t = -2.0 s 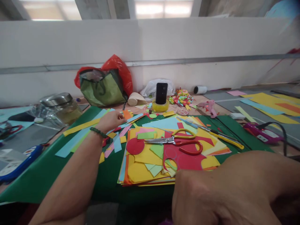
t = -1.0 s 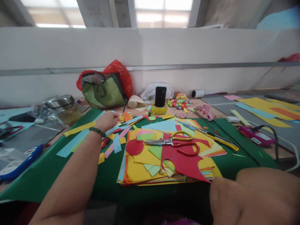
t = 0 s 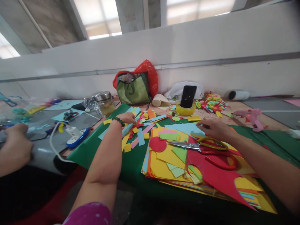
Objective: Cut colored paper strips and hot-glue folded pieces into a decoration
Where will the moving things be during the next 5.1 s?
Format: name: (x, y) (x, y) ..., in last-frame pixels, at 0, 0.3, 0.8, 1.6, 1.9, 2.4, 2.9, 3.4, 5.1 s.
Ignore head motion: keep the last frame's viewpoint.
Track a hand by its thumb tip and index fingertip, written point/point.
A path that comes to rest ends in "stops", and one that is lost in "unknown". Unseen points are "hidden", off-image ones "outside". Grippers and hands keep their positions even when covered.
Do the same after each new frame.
red and yellow scissors: (198, 147) (198, 147) (198, 147) (198, 147) (198, 147) (196, 146) (209, 142) (240, 200) (240, 142)
left hand: (135, 125)/(133, 123) (136, 120)/(134, 116) (138, 125)/(138, 126) (137, 120)/(137, 121) (139, 119)/(137, 119) (169, 125)/(168, 127) (182, 114)/(179, 110) (190, 143)/(239, 197) (216, 181)/(201, 182)
right hand: (198, 125)/(196, 127) (198, 125)/(195, 127) (201, 123)/(198, 125) (200, 124)/(197, 126) (200, 134)/(202, 135) (214, 153)/(206, 145) (234, 152)/(225, 139) (288, 216)/(269, 198) (251, 161)/(260, 151)

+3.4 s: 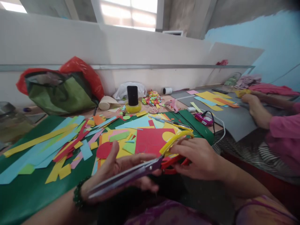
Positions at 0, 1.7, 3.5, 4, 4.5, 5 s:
red and yellow scissors: (157, 164) (162, 125) (152, 110) (150, 123) (155, 123) (154, 124)
left hand: (119, 140)/(158, 162) (144, 160)/(136, 166) (139, 159)/(139, 133) (122, 142)/(119, 136) (122, 142)/(121, 135) (117, 137)/(117, 133)
right hand: (174, 158)/(167, 154) (167, 135)/(171, 127) (152, 116)/(155, 110) (154, 127)/(155, 121) (159, 126)/(157, 122) (140, 141)/(140, 135)

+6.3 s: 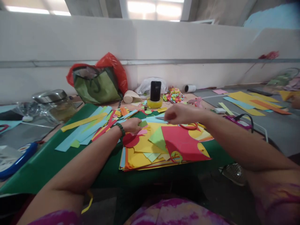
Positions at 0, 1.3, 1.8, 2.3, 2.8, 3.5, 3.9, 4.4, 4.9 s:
yellow paper strip: (162, 110) (162, 110) (162, 110) (162, 110) (162, 110) (161, 111) (162, 106) (156, 112) (164, 104)
small green and pink paper strips: (143, 125) (145, 129) (143, 129) (144, 127) (144, 128) (140, 130) stops
left hand: (141, 129)/(139, 129) (145, 134)/(140, 132) (143, 130)/(137, 129) (147, 131)/(139, 132) (143, 130)/(138, 132) (151, 129)/(141, 132) (138, 108)/(136, 117) (145, 113)/(142, 117) (140, 131)/(142, 131)

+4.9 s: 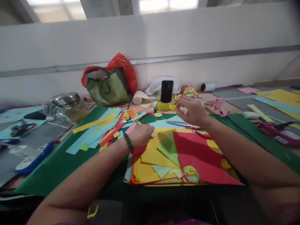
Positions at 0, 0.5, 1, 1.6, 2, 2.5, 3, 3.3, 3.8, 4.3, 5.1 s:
yellow paper strip: (176, 108) (159, 126) (165, 118) (164, 115) (158, 107) (158, 110) (174, 131) (172, 129) (174, 130) (173, 132) (174, 134)
left hand: (148, 136)/(150, 136) (163, 115)/(163, 130) (165, 119)/(160, 126) (161, 116)/(157, 118) (151, 110)/(148, 105) (158, 116)/(154, 112) (176, 135)/(171, 136) (173, 133)/(169, 135) (170, 136)/(170, 139) (170, 137)/(169, 139) (173, 139)/(169, 143)
right hand: (176, 109)/(177, 110) (163, 127)/(163, 131) (165, 118)/(166, 112) (166, 114)/(168, 106) (170, 108)/(172, 94) (164, 116)/(159, 114) (177, 135)/(178, 132) (171, 133)/(174, 131) (171, 133)/(173, 122) (172, 134)/(174, 124) (175, 139)/(178, 129)

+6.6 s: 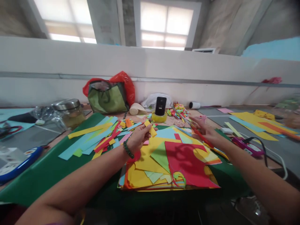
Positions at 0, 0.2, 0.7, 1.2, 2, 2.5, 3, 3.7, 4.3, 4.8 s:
red and yellow scissors: (193, 127) (186, 142) (180, 158) (177, 156) (177, 155) (177, 154) (179, 150) (182, 139) (184, 136) (184, 136)
yellow paper strip: (150, 128) (148, 126) (149, 126) (151, 127) (156, 130) (159, 134) (162, 139) (158, 135) (161, 136) (157, 132)
left hand: (156, 124)/(153, 128) (153, 121)/(152, 124) (151, 121)/(153, 122) (157, 123)/(156, 126) (164, 135)/(159, 137) (167, 139)/(163, 142) (170, 146)/(167, 148) (163, 144)/(159, 144) (164, 141)/(160, 147) (160, 130)/(158, 138)
right hand: (191, 136)/(186, 122) (208, 145)/(181, 149) (200, 158)/(177, 170) (198, 156)/(173, 166) (203, 156)/(173, 165) (201, 156)/(172, 167) (197, 148)/(173, 161) (179, 135)/(178, 131) (165, 126)/(166, 127) (164, 141)/(159, 142)

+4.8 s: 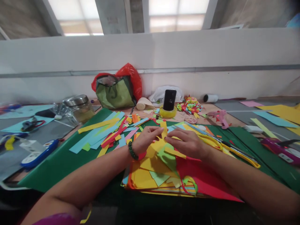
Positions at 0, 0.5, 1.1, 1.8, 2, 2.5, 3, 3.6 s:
yellow paper strip: (163, 130) (167, 135) (167, 134) (167, 133) (168, 131) (169, 129) (165, 135) (165, 132)
left hand: (167, 127)/(165, 136) (168, 136)/(168, 141) (173, 138)/(169, 141) (168, 128)/(165, 132) (160, 118)/(160, 123) (154, 112)/(152, 116) (169, 138)/(164, 139) (170, 136)/(163, 135)
right hand: (171, 140)/(165, 142) (166, 134)/(171, 134) (168, 134)/(169, 128) (167, 133)/(169, 127) (169, 130)/(172, 124) (169, 129)/(173, 123) (165, 135)/(167, 127) (167, 133)/(168, 124)

